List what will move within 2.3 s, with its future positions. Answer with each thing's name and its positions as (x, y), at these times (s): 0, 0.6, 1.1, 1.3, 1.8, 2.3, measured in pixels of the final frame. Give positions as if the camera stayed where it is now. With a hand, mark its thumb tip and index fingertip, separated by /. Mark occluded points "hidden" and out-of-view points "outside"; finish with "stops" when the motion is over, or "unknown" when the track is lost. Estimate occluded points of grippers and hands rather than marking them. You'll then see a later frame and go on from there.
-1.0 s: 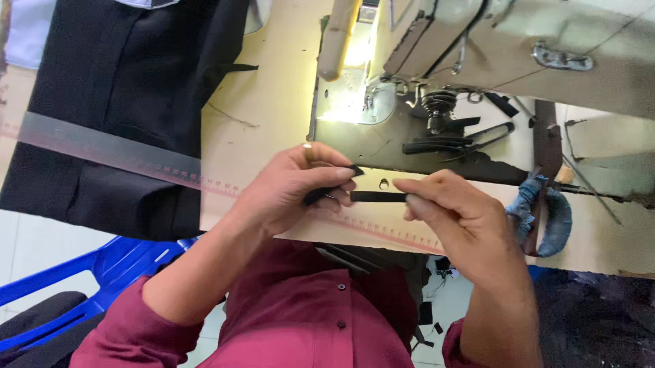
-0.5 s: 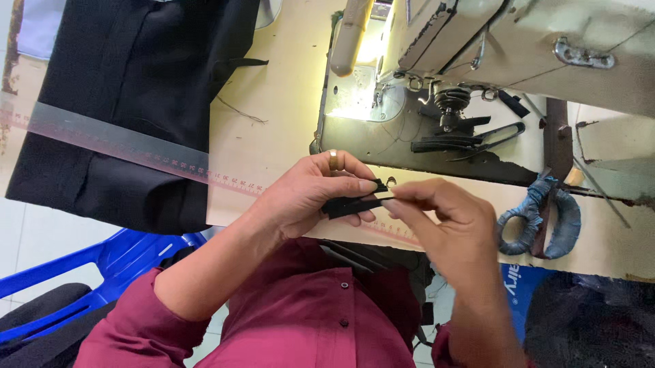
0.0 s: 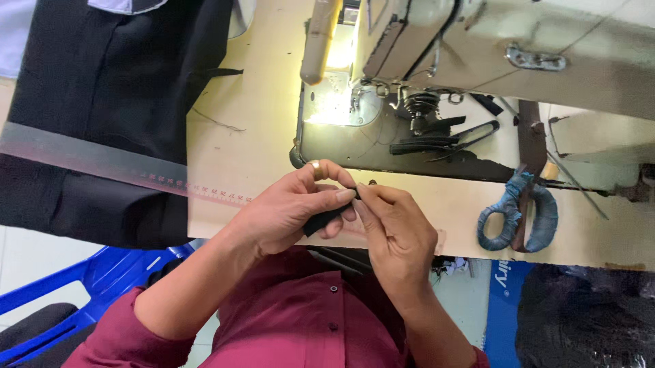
bundle of black fabric strips: (330, 212) (308, 191) (332, 199) (330, 196) (333, 210) (313, 192)
black fabric strip: hidden (420, 139) (340, 205) (341, 199) hidden hidden
left hand: (351, 197)/(353, 186) (327, 185)/(326, 168) (350, 189)/(347, 181) (348, 185)/(346, 176) (350, 199)/(353, 187) (328, 193)/(330, 171)
right hand: (360, 201)/(358, 190) (422, 149)/(423, 154) (371, 200)/(379, 193) (379, 195)/(373, 178) (354, 202)/(366, 187) (445, 126)/(445, 124)

